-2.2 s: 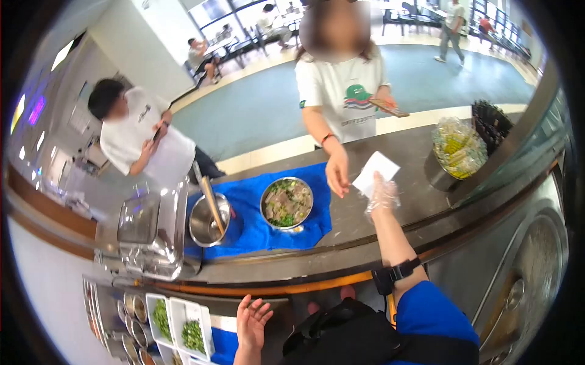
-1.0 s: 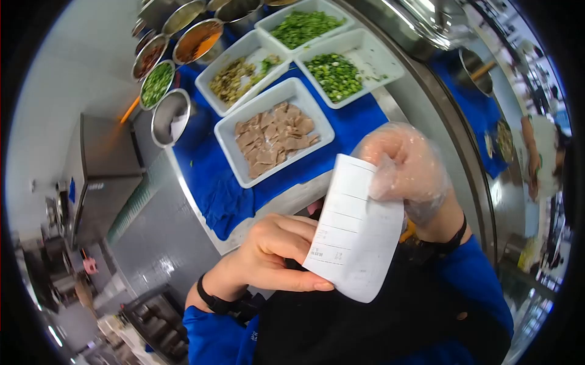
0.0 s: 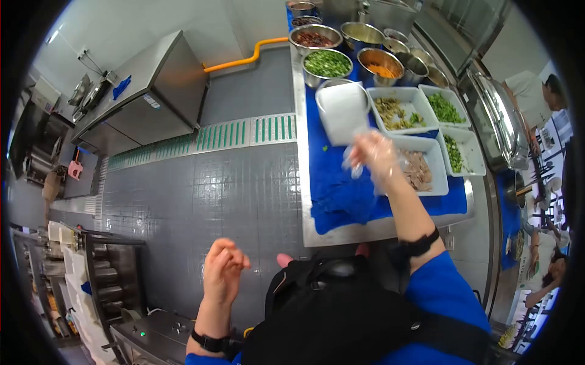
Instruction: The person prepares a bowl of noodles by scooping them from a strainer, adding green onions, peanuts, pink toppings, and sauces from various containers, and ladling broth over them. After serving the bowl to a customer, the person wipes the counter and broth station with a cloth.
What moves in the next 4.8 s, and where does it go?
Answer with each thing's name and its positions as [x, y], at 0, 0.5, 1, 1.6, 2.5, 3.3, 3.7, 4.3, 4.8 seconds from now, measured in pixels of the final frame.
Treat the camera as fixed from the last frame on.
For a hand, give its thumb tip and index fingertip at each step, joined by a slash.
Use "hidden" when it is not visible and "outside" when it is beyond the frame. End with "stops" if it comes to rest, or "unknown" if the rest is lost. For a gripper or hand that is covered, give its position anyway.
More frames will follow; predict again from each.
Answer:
left hand: [226, 251]/[232, 246] [139, 254]/[145, 249] [105, 268]/[108, 264] outside outside outside outside outside outside
right hand: [356, 138]/[353, 143] [306, 116]/[297, 117] [159, 115]/[161, 118] [103, 310]/[105, 309] [126, 364]/[130, 364] outside outside outside outside

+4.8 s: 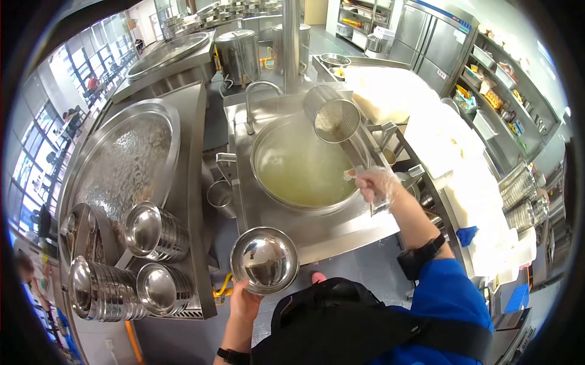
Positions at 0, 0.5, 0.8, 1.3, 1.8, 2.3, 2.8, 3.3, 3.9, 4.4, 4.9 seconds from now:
steel serving bowl: [264, 260] [261, 258] [267, 256] [262, 257] [281, 242] [289, 256] [279, 257] [256, 282] [239, 324] [251, 356] outside
perforated steel noodle strainer: [332, 115] [334, 140] [343, 135] [339, 150] [305, 142] [272, 186] [300, 165] [246, 195] [219, 235] [216, 203] [215, 217]
left hand: [247, 280]/[247, 266] [236, 272]/[243, 263] [241, 270]/[241, 261] [239, 273]/[236, 267] [256, 257]/[256, 250] [262, 261]/[268, 253] [258, 273]/[252, 256] [236, 304]/[229, 289] [240, 350]/[229, 338] outside outside
right hand: [358, 172]/[352, 175] [366, 190]/[365, 199] [359, 187]/[357, 191] [358, 208]/[357, 211] [345, 239]/[344, 241] [339, 253]/[339, 251] [342, 252]/[344, 242] [309, 267]/[318, 272] [263, 229]/[263, 238] [230, 233]/[238, 228] [230, 243]/[222, 225]

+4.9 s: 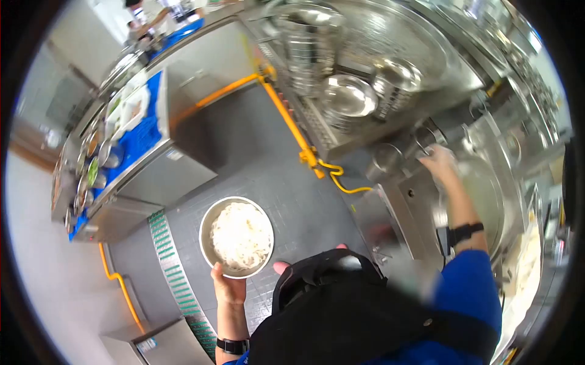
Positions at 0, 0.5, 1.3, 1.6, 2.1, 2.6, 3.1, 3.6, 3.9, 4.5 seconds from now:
steel serving bowl: [237, 237] [159, 259] [94, 237] [87, 235] [78, 213] [76, 198] [73, 196] [71, 198] [69, 199] [68, 207]
left hand: [217, 264]/[225, 244] [149, 279]/[151, 266] [88, 249]/[97, 246] [82, 247]/[88, 244] [71, 224]/[78, 221] [68, 207]/[76, 208] [70, 205]/[73, 204] [67, 206]/[70, 203] [65, 207]/[69, 204] [64, 216]/[68, 215]
right hand: [423, 160]/[432, 149] [276, 211]/[281, 207] [101, 189]/[98, 183] [83, 185]/[82, 178] [83, 161]/[86, 154] [90, 172]/[90, 169] [82, 170]/[83, 167] [64, 199]/[63, 196] [61, 200]/[57, 198] [58, 189]/[55, 186]

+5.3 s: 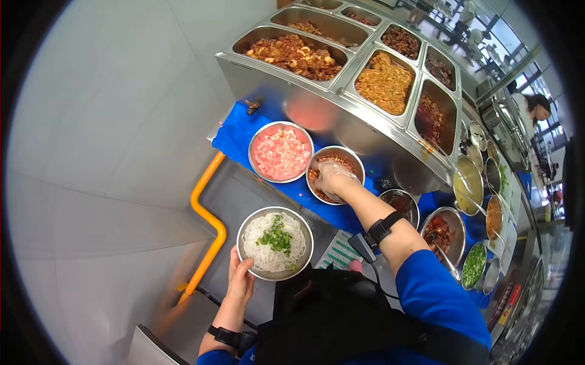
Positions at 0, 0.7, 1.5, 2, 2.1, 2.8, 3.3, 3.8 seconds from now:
steel serving bowl: [274, 243] [258, 195] [220, 149] [229, 147] [233, 146] [220, 129] [209, 60] [223, 37]
left hand: [251, 259]/[246, 241] [235, 208]/[234, 194] [193, 153]/[200, 144] [202, 151]/[208, 141] [207, 148]/[213, 138] [187, 125]/[207, 121] [177, 53]/[199, 57] [195, 28]/[214, 36]
right hand: [316, 183]/[315, 170] [257, 178]/[254, 167] [271, 145]/[273, 140] [260, 125]/[263, 125] [242, 126]/[242, 123] [237, 103]/[237, 54] [338, 39]/[363, 43] [344, 13]/[346, 18]

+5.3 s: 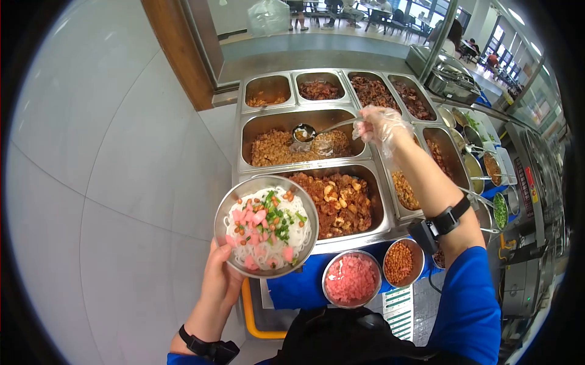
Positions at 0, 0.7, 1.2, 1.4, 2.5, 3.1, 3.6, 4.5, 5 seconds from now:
steel serving bowl: [266, 225] [276, 214] [278, 214] [283, 232] [509, 290] [517, 226] [512, 204] [506, 209] [504, 209]
dark ladle with long steel handle: [305, 133] [284, 174] [291, 152] [317, 129] hidden hidden hidden hidden hidden
left hand: [228, 245]/[237, 225] [238, 230]/[246, 220] [238, 231]/[249, 216] [240, 253]/[249, 226] [512, 294]/[505, 282] [520, 228]/[510, 219] [519, 211]/[506, 204] [512, 219]/[499, 214] [511, 219]/[498, 214]
right hand: [361, 111]/[358, 114] [415, 218]/[406, 208] [450, 159]/[441, 150] [395, 123]/[390, 124] [522, 302]/[524, 292] [526, 213]/[525, 206] [502, 166]/[499, 167] [506, 165]/[504, 165] [506, 177]/[503, 175]

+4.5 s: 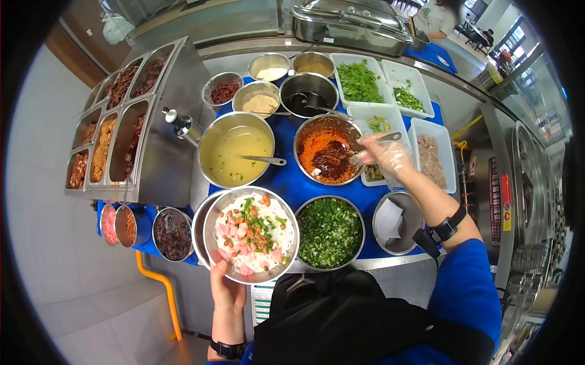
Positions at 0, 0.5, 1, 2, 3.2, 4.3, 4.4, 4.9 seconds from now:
steel serving bowl: [251, 235] [244, 232] [245, 228] [256, 226] [252, 224] [259, 222] stops
steel chili sauce spoon: [358, 146] [344, 160] [338, 146] [344, 162] [360, 153] [363, 152] [358, 154] [358, 146]
left hand: [223, 263]/[226, 237] [217, 260]/[221, 235] [218, 257]/[222, 232] [225, 252]/[228, 227] [224, 252]/[226, 227] [229, 247]/[232, 222] stops
right hand: [363, 141]/[361, 142] [351, 167]/[350, 162] [344, 156]/[337, 151] [358, 173]/[347, 166] [365, 150]/[360, 153] [369, 158]/[364, 154] [367, 168]/[360, 160] [368, 145]/[362, 143]

